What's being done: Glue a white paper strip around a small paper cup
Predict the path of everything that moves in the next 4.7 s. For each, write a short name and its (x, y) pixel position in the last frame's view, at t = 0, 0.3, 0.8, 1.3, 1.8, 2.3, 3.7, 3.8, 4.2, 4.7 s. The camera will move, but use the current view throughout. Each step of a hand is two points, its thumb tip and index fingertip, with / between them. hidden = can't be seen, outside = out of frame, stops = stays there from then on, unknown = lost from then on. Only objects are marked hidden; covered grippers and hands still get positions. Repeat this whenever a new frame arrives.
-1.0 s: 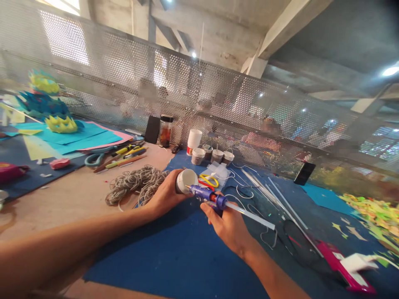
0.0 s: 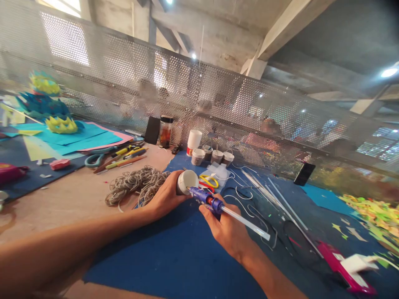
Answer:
blue hot glue gun: (208, 200) (208, 202) (208, 203) (210, 202) (213, 198) (215, 195) (215, 197) (216, 196) (218, 194) (228, 184)
right hand: (203, 207)/(206, 209) (203, 208)/(207, 213) (203, 209)/(207, 214) (207, 208)/(210, 211) (209, 206)/(209, 208) (210, 203)/(211, 210) (211, 207)/(212, 209) (212, 206)/(214, 211) (214, 203)/(218, 212) (223, 189)/(221, 202)

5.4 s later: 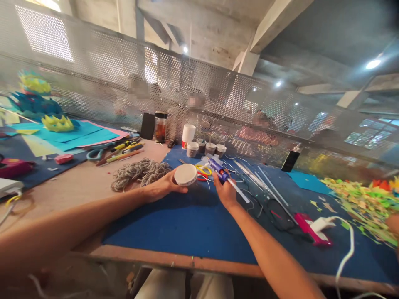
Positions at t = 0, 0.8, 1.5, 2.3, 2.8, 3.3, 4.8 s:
small paper cup wrapped with twine: (185, 176) (200, 200) (200, 197) (197, 192) (197, 195) (196, 195) (193, 187)
blue hot glue gun: (219, 170) (227, 170) (231, 165) (229, 165) (228, 167) (226, 165) (226, 170)
left hand: (190, 192)/(195, 173) (195, 210)/(209, 194) (196, 201)/(207, 193) (203, 208)/(195, 186) (200, 204)/(197, 186) (201, 205)/(192, 183) (198, 197)/(189, 181)
right hand: (214, 173)/(216, 176) (228, 174)/(229, 172) (232, 173)/(234, 172) (230, 174)/(232, 172) (228, 174)/(230, 172) (226, 172)/(228, 172) (228, 177)/(229, 174)

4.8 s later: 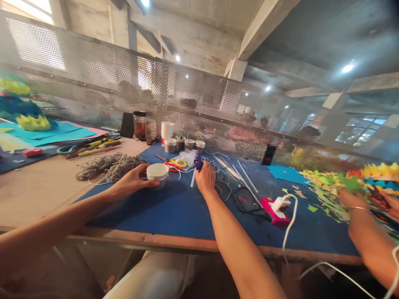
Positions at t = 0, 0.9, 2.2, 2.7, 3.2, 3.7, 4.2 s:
small paper cup wrapped with twine: (158, 174) (149, 164) stops
blue hot glue gun: (198, 162) (186, 176) (179, 191) (181, 192) (182, 195) stops
left hand: (159, 182)/(156, 170) (152, 171)/(151, 160) (152, 170)/(149, 160) (152, 171)/(149, 160) (153, 170)/(149, 161) (152, 174)/(148, 154) (153, 174)/(146, 152)
right hand: (199, 167)/(200, 164) (192, 182)/(189, 173) (190, 193)/(181, 187) (193, 196)/(184, 188) (202, 179)/(196, 176) (221, 168)/(223, 166) unknown

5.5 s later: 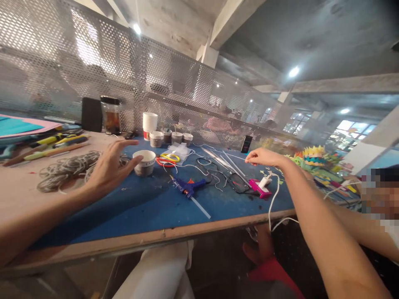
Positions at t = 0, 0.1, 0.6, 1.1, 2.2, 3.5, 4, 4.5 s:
red and yellow scissors: (167, 161) (167, 161) (167, 161) (167, 161) (166, 160) (189, 145) (210, 129) (207, 135)
thin white wire: (236, 156) (234, 160) (203, 194) (189, 202) (142, 198) (143, 198) (145, 198) (147, 195)
left hand: (141, 157)/(139, 143) (149, 160)/(150, 152) (199, 176)/(201, 172) (185, 173)/(185, 173) (143, 174)/(147, 174) (147, 173)/(149, 174) (148, 173)/(150, 173) (151, 171)/(153, 172)
right hand: (249, 162)/(247, 165) (249, 167)/(246, 168) (211, 209)/(207, 207) (213, 195)/(209, 192) (169, 162)/(170, 158) (187, 146)/(188, 145) (205, 128)/(207, 127) unknown

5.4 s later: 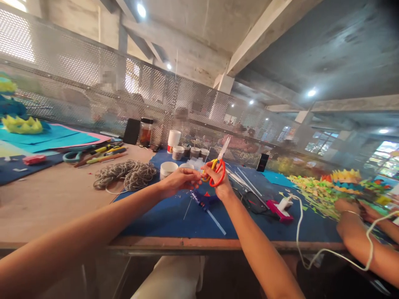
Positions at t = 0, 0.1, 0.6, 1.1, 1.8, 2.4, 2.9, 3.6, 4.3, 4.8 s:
red and yellow scissors: (218, 166) (217, 169) (218, 171) (221, 171) (215, 170) (216, 190) (207, 190) (204, 191) (201, 192) (203, 195)
thin white wire: (192, 196) (192, 197) (191, 194) (195, 167) (202, 172) (198, 157) (198, 170) (198, 173) (196, 176) (191, 180)
left hand: (203, 177)/(204, 178) (202, 179)/(203, 180) (201, 181)/(200, 181) (195, 169)/(195, 169) (199, 177)/(198, 177) (192, 165)/(193, 165) (195, 172)/(195, 173) (196, 174)/(197, 173) (196, 176)/(195, 177) (195, 178)/(192, 178)
right hand: (204, 166)/(208, 164) (204, 168)/(207, 166) (204, 168)/(209, 168) (211, 169)/(211, 172) (204, 167)/(210, 168) (214, 188)/(222, 190) (202, 191)/(212, 194) (199, 189)/(208, 198) (199, 193)/(212, 203) (202, 196)/(209, 204)

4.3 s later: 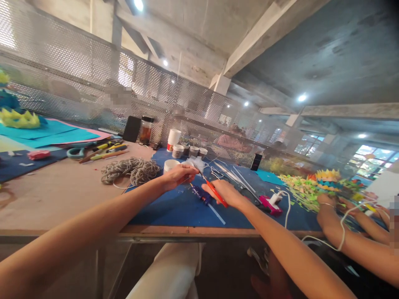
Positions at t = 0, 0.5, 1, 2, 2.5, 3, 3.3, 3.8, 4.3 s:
red and yellow scissors: (209, 184) (209, 188) (209, 188) (210, 170) (202, 172) (207, 174) stops
thin white wire: (198, 173) (193, 176) (190, 177) (182, 180) (184, 185) (184, 195) (176, 197) hidden hidden
left hand: (199, 172)/(197, 173) (197, 174)/(195, 174) (196, 175)/(193, 174) (194, 161)/(190, 162) (197, 165)/(192, 166) (203, 179)/(198, 178) (199, 182)/(194, 182) (193, 189)/(191, 189) (188, 191)/(187, 192)
right hand: (202, 187)/(214, 197) (203, 191)/(211, 198) (203, 191)/(209, 198) (207, 172)/(208, 170) (201, 169)/(202, 167) (230, 192)/(237, 196) (228, 192)/(229, 190) (234, 198)/(238, 203) (239, 193)/(236, 191)

